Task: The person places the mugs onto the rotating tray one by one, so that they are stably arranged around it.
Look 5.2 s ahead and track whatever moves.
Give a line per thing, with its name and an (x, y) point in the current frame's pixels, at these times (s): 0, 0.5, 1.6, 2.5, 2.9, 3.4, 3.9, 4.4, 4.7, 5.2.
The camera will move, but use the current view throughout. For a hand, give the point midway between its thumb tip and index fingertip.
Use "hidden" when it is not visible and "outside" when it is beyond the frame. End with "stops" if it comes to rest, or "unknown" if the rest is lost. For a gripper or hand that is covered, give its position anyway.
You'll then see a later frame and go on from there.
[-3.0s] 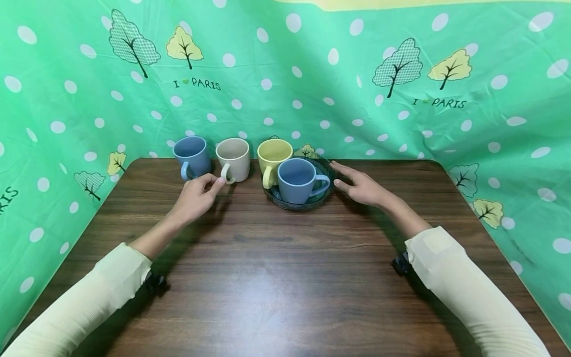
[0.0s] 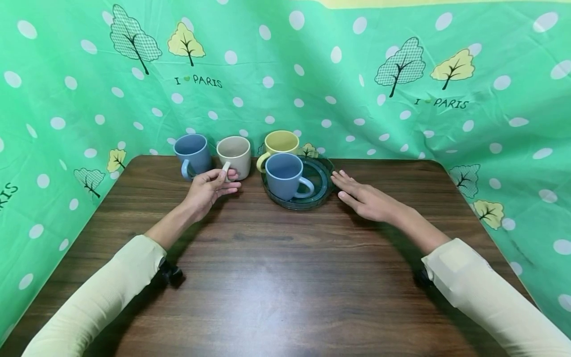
yellow mug: (282, 148) (284, 147) (290, 145) (294, 145) (296, 145) stops
blue mug: (284, 176) (282, 173) (278, 170) (276, 168) (275, 165) stops
left hand: (238, 172) (240, 171) (238, 173) (237, 174) (236, 176) (235, 178) (232, 181) (233, 184) stops
right hand: (344, 186) (344, 191) (340, 200) (337, 205) (334, 208) (331, 209) (337, 191) (339, 181) (342, 177) unknown

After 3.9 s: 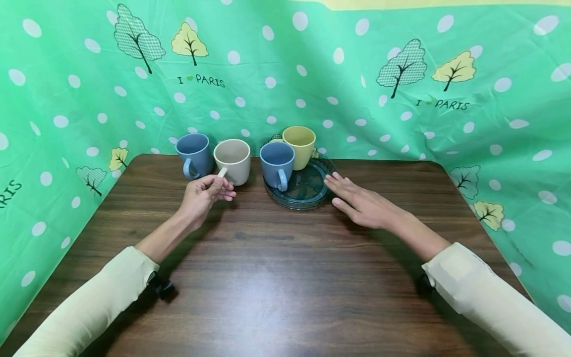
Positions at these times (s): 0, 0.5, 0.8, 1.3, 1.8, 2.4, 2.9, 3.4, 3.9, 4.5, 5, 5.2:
yellow mug: (300, 146) (300, 146) (300, 146) (300, 146) (301, 146) (305, 147) (308, 149) hidden hidden (315, 150) stops
blue mug: (277, 164) (277, 164) (277, 164) (277, 163) (277, 162) (278, 159) (279, 157) hidden hidden (284, 151) (287, 148) (288, 147)
light gray mug: (232, 162) (233, 164) (235, 164) (236, 166) (239, 165) (239, 166) (244, 167) (246, 168) (253, 170) (260, 168) (266, 167) (268, 166)
left hand: (234, 181) (235, 183) (236, 184) (237, 186) (240, 186) (243, 190) (250, 191) (252, 193) (258, 195) (265, 194) (271, 190) (272, 190)
right hand: (338, 191) (340, 181) (343, 177) unknown

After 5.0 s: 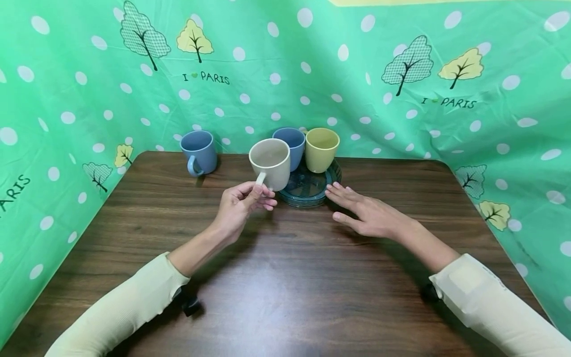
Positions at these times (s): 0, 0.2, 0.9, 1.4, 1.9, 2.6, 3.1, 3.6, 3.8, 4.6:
light gray mug: (270, 165) (272, 163) (278, 163) (282, 165) stops
left hand: (275, 188) (276, 187) (282, 186) (287, 188) (293, 185) (300, 184) (301, 183) (301, 183) (300, 183) (295, 186)

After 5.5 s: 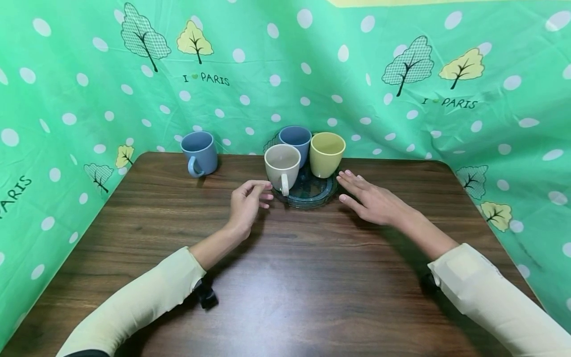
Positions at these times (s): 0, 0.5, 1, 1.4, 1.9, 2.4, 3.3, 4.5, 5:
left hand: (276, 183) (260, 178) (237, 172) (223, 171) (211, 169) (201, 164) (197, 164) (202, 164) (204, 162)

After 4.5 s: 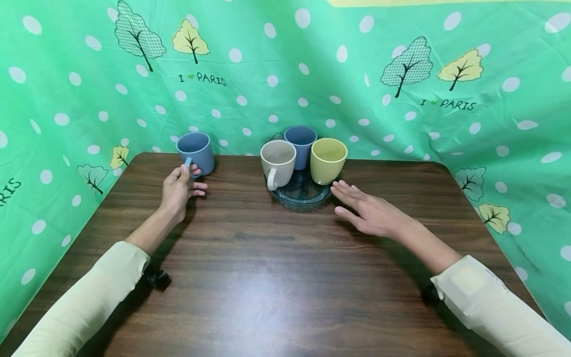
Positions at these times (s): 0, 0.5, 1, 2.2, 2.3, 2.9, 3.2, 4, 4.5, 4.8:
blue mug: (196, 154) (196, 153) (196, 153) (199, 154) (200, 155) (203, 157) (205, 158) (216, 166) (221, 169) (223, 170)
left hand: (198, 165) (201, 164) (200, 165) (200, 168) (201, 169) (204, 172) (205, 175) (213, 185) (215, 190) (216, 194)

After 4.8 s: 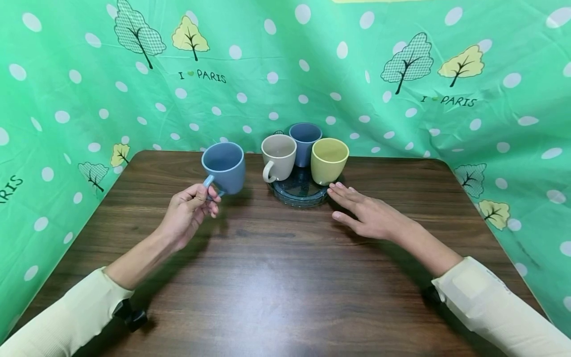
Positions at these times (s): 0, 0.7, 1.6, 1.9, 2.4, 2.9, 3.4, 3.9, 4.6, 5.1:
blue mug: (224, 168) (235, 174) (250, 177) (257, 176) (265, 176) (274, 173) (279, 172) (284, 171) (290, 171) (294, 171)
left hand: (217, 191) (226, 196) (240, 200) (245, 199) (252, 199) (262, 196) (267, 194) (272, 192) (280, 191) (284, 191)

